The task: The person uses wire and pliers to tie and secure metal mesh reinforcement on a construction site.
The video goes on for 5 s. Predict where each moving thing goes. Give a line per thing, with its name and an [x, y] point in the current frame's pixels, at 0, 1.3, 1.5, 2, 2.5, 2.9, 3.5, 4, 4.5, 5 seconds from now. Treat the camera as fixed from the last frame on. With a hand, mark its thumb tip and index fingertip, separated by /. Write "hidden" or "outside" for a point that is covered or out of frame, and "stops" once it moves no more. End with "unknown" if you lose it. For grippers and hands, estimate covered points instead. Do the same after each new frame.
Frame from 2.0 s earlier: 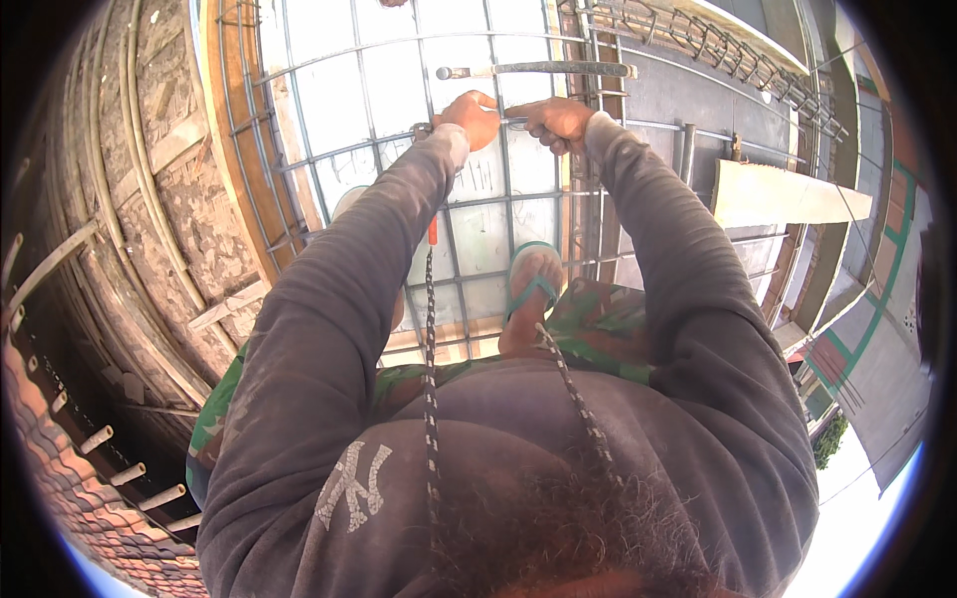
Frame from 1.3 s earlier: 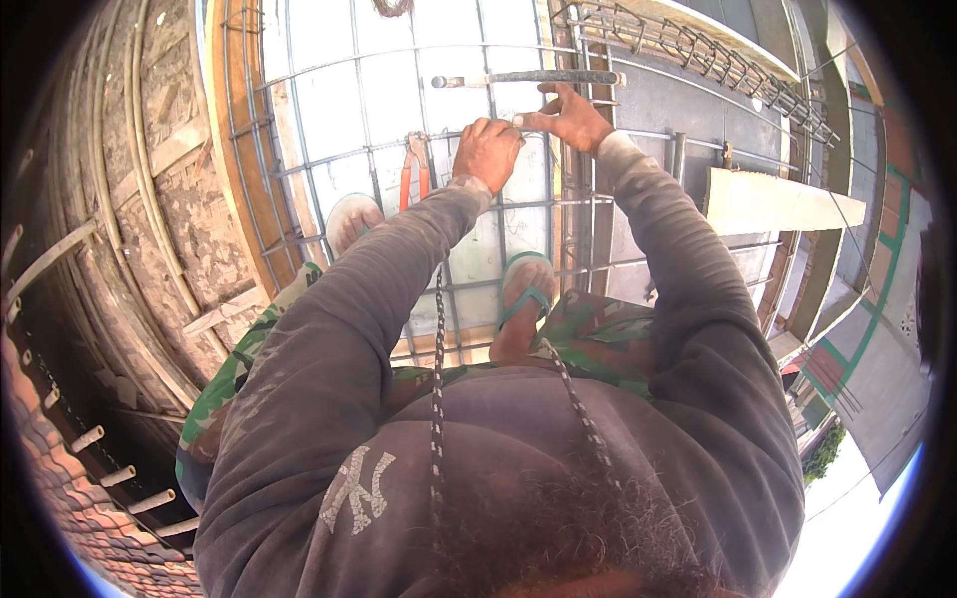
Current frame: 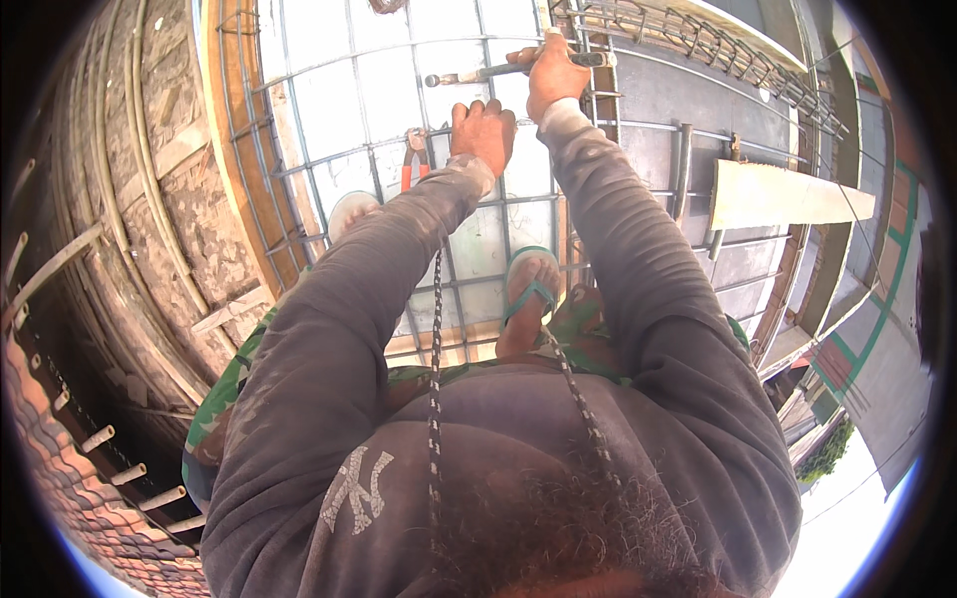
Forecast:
orange-handled pliers: [414, 164] [414, 164] [414, 164] [414, 164] [414, 164] [414, 164] [414, 164] [414, 164] [417, 213] [403, 194]
left hand: [514, 129]/[505, 125] [475, 122]/[470, 114] [472, 117]/[474, 113] [473, 115]/[477, 113] [484, 123]/[482, 114] [488, 132]/[491, 122] [491, 131]/[493, 119] [488, 129]/[494, 120] [402, 137]/[414, 124] [436, 166]/[419, 177]
right hand: [552, 37]/[530, 49] [526, 136]/[526, 140] [524, 136]/[523, 143] [527, 132]/[527, 134] [516, 126]/[519, 129] [510, 138]/[504, 137] [511, 107]/[518, 109] [495, 130]/[497, 142] [434, 194]/[458, 192] [434, 187]/[450, 183]

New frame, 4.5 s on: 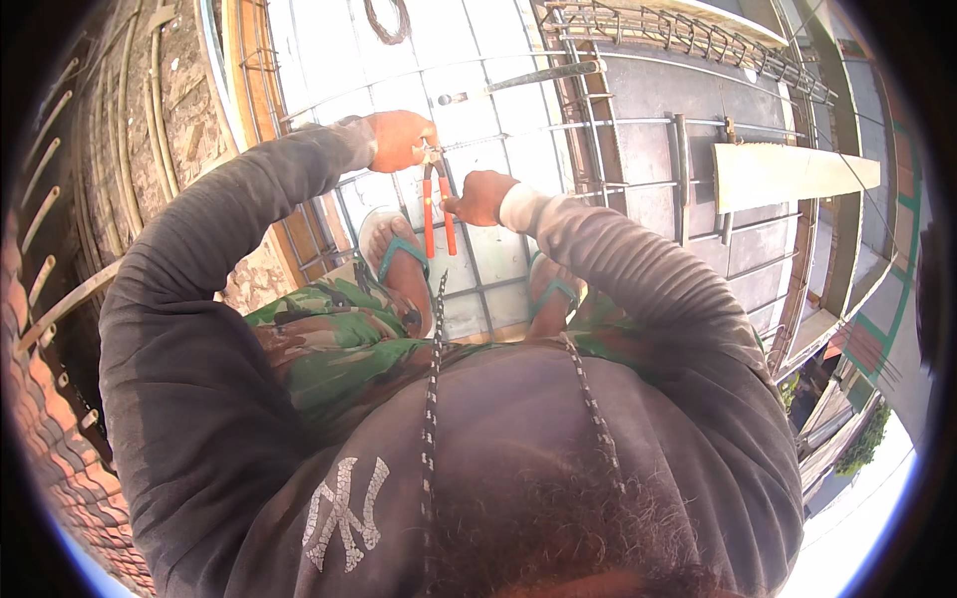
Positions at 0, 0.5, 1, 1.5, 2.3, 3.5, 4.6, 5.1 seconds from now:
orange-handled pliers: [437, 200] [436, 203] [465, 177] [555, 132] [539, 140] [521, 166] [536, 163] [519, 202]
short piece of thin tie wire: hidden hidden hidden hidden hidden hidden [516, 151] [468, 149]
left hand: [420, 153]/[429, 141] [453, 180]/[439, 193] [470, 162]/[473, 179] [437, 160]/[424, 133] [423, 144]/[412, 122] [425, 149]/[410, 123] [521, 156]/[539, 166] [456, 146]/[466, 152]
right hand: [453, 203]/[476, 201] [454, 199]/[468, 195] [471, 222]/[482, 196] [588, 157]/[577, 145] [575, 160]/[577, 153] [524, 187]/[534, 201] [557, 190]/[573, 198] [513, 229]/[528, 228]

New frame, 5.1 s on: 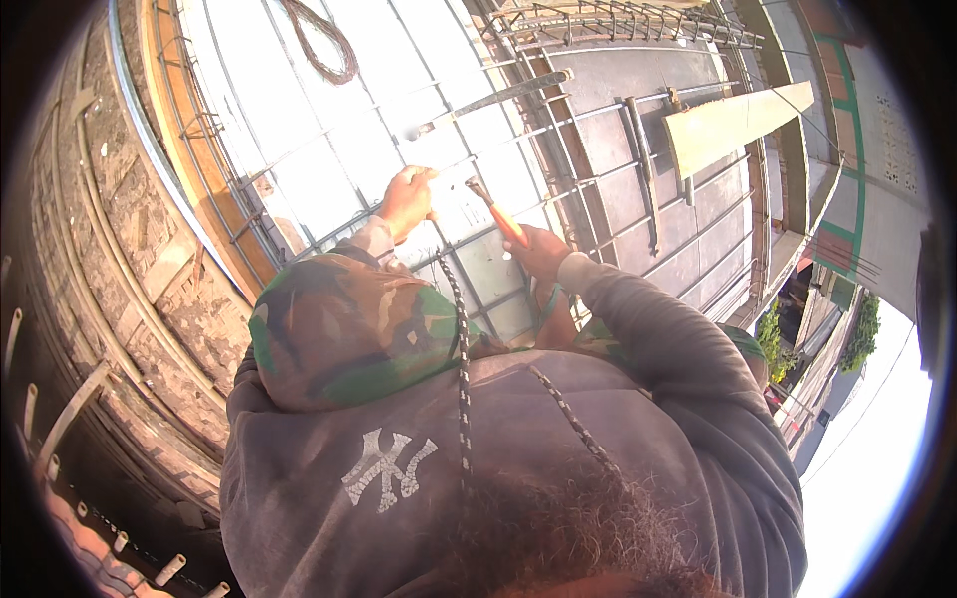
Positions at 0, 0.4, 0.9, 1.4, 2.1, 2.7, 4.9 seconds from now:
claw hammer with dark wrapped handle: [490, 100] [490, 100] [490, 100] [479, 105] [534, 192] [549, 219] [525, 218]
orange-handled pliers: [499, 218] [479, 249] stops
short piece of thin tie wire: [438, 178] [417, 172] [405, 180] hidden hidden hidden hidden
left hand: [427, 178]/[436, 181] [407, 148]/[420, 146] [363, 167]/[382, 163] [331, 248]/[340, 242] [304, 213]/[289, 195] [283, 179]/[281, 176] [282, 181]/[279, 168]
right hand: [502, 246]/[512, 240] [422, 198]/[425, 184] [428, 190]/[431, 184] [507, 108]/[515, 96] [548, 208]/[557, 208] [569, 240]/[575, 233] [523, 191]/[526, 190]

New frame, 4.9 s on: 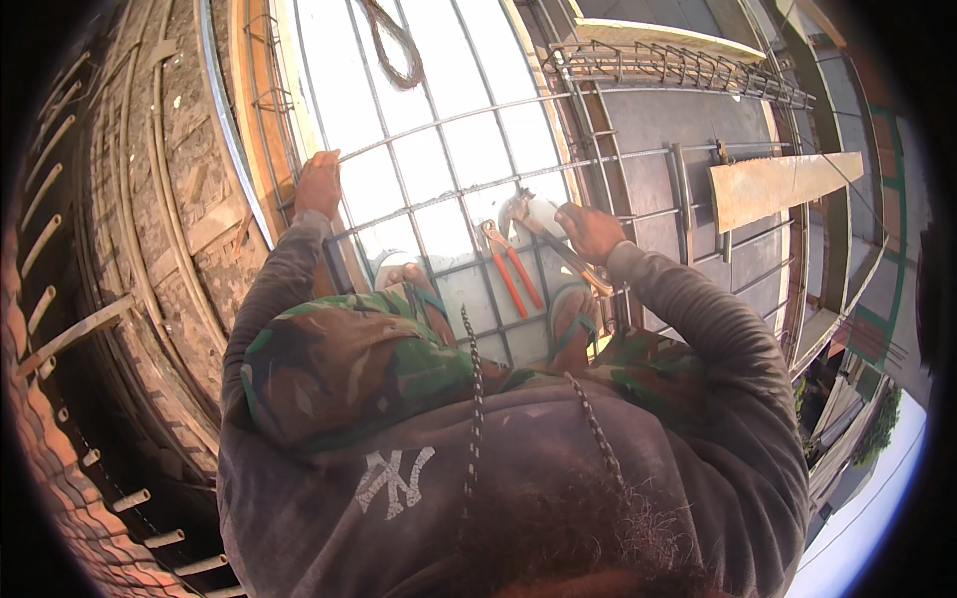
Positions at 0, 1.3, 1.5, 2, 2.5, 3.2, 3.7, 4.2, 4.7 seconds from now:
claw hammer with dark wrapped handle: [559, 245] hidden hidden hidden hidden [543, 219] [387, 162] [340, 111] [343, 107]
short piece of thin tie wire: hidden [476, 210] [468, 201] [433, 181] [468, 171] [437, 199] hidden hidden hidden
left hand: [341, 165]/[340, 153] [458, 204]/[453, 206] [444, 190]/[444, 196] [415, 166]/[417, 176] [384, 124]/[376, 138] [429, 203]/[425, 203] [348, 159]/[358, 156] [368, 198]/[348, 191] [360, 193]/[350, 189]
right hand: [562, 218]/[566, 219] [503, 216]/[496, 224] [499, 210]/[490, 212] [459, 200]/[454, 199] [473, 184]/[477, 186] [540, 230]/[552, 218] [423, 194]/[422, 166] [376, 113]/[368, 97] [380, 109]/[375, 93]

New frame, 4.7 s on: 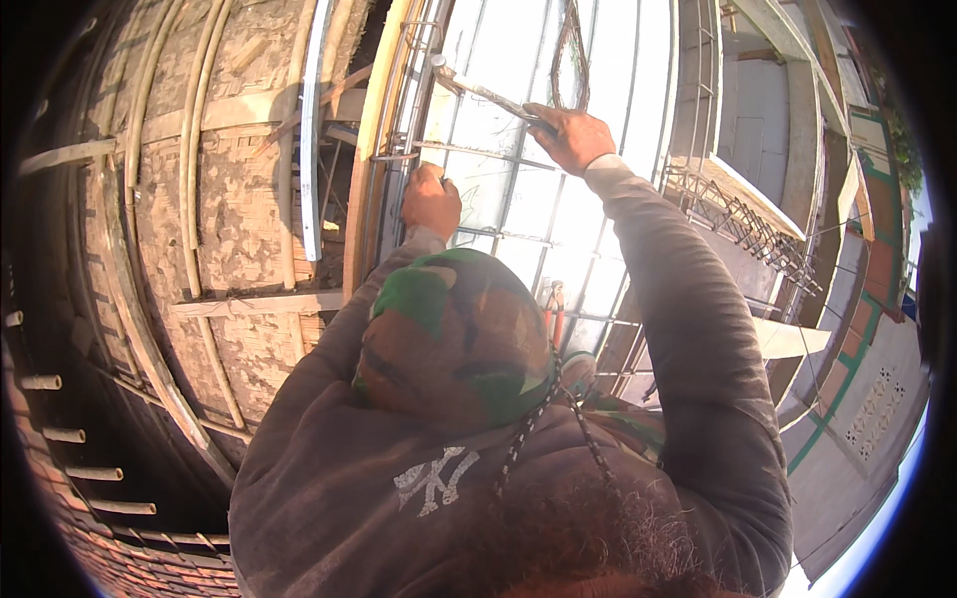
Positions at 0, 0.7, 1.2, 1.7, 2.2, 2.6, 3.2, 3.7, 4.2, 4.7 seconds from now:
short piece of thin tie wire: hidden hidden [502, 170] [487, 201] [489, 198] [480, 196] [468, 180] [457, 180] [457, 164] [454, 160]
left hand: [447, 182]/[438, 172] [448, 186]/[438, 176] [455, 180]/[449, 168] [460, 175]/[474, 175] [469, 173]/[474, 173] [466, 166]/[469, 171] [426, 122]/[428, 117] [437, 124]/[431, 123] [443, 137]/[426, 124] [439, 133]/[425, 126]
right hand: [534, 128]/[532, 106] [551, 113]/[544, 102] [518, 183]/[520, 194] [499, 222]/[491, 232] [501, 225]/[494, 225] [497, 216]/[488, 221] [479, 191]/[474, 192] [465, 194]/[465, 192] [463, 188]/[461, 175] [464, 181]/[457, 164]

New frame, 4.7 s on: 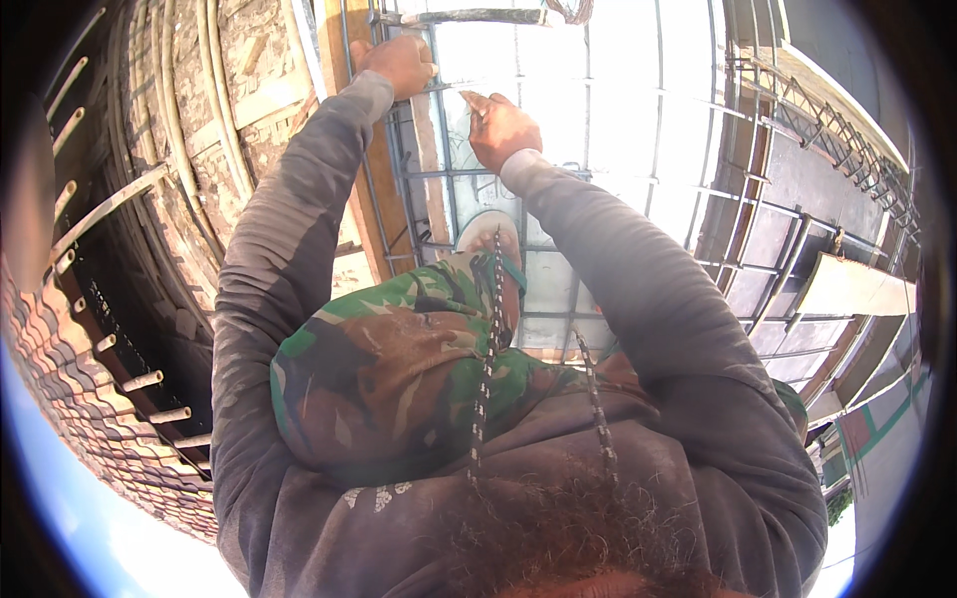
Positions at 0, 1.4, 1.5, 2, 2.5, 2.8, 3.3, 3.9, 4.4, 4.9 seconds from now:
claw hammer with dark wrapped handle: [467, 15] [523, 14] [522, 12] [508, 10] [495, 9] [473, 15] stops
left hand: [436, 70]/[421, 67] [492, 26]/[480, 12] [501, 38]/[498, 26] [475, 62]/[464, 57] [457, 38]/[454, 30] [419, 69]/[421, 61] [420, 83]/[422, 73] [425, 81]/[426, 74] [418, 77]/[428, 68] [432, 90]/[437, 72]
right hand: [475, 115]/[466, 98] [478, 104]/[468, 95] [476, 106]/[466, 96] [469, 102]/[464, 97] [468, 101]/[465, 101] [465, 100]/[463, 101] [464, 100]/[462, 103] [465, 100]/[463, 103] [450, 93]/[462, 99] [451, 89]/[465, 100]

